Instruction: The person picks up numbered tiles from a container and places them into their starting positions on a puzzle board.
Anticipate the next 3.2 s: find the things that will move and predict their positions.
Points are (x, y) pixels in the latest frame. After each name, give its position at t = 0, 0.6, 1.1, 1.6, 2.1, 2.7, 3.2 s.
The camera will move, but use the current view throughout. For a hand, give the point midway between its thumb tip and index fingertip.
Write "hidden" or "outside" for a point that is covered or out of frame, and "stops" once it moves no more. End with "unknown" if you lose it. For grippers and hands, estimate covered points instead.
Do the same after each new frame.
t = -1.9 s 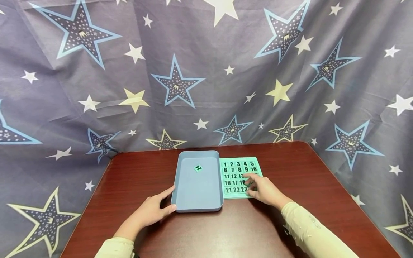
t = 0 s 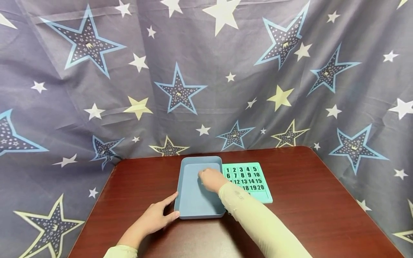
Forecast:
green number 24 tile: (203, 183) (205, 189) (206, 189) (206, 189) (237, 179) (258, 193) (255, 194)
right hand: (197, 177) (198, 189) (200, 186) (200, 186) (230, 176) (251, 191) (249, 191)

